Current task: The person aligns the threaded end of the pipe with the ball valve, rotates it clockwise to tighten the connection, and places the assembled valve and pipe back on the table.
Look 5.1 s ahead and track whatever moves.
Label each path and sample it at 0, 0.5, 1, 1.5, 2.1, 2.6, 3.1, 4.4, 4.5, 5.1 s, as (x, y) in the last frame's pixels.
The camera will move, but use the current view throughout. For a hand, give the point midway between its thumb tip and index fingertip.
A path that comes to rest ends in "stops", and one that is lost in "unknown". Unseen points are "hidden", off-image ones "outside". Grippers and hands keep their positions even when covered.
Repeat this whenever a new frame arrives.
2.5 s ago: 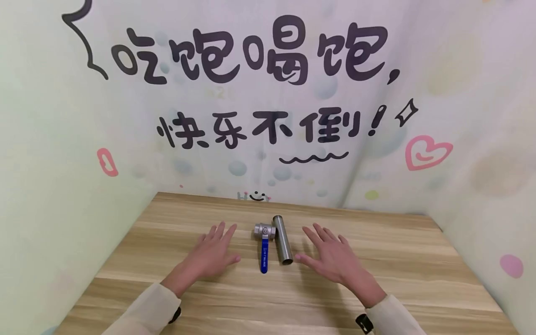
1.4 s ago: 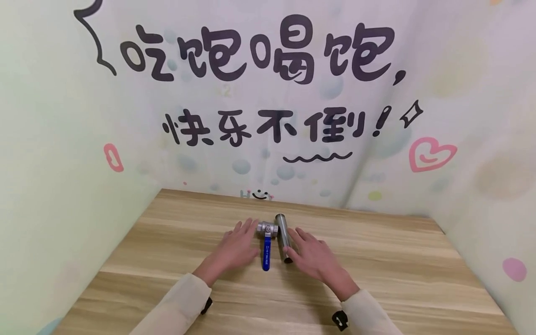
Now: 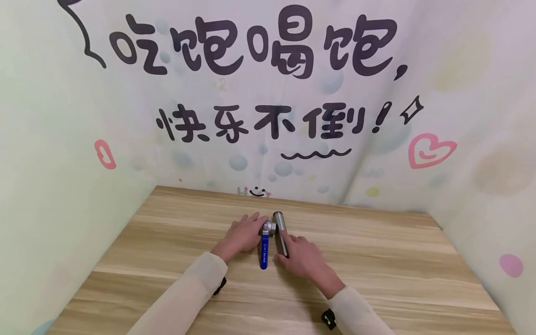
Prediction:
steel ball valve with blue handle: (265, 234) (265, 234) (265, 234) (264, 234) (263, 231) (263, 225) (260, 219) stops
threaded steel pipe: (281, 234) (282, 235) (282, 235) (284, 234) (289, 229) (293, 220) (299, 212) (298, 214) stops
left hand: (264, 226) (264, 226) (264, 227) (261, 228) (260, 227) (260, 216) (258, 214) (258, 210) stops
right hand: (277, 242) (277, 244) (278, 244) (284, 244) (294, 240) (301, 218) (315, 207) (318, 210) (319, 210) (317, 215)

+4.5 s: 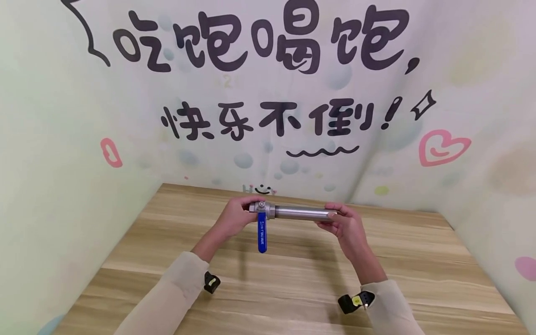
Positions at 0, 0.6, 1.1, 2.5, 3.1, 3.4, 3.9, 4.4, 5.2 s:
right hand: (325, 209) (324, 214) (321, 215) (319, 219) stops

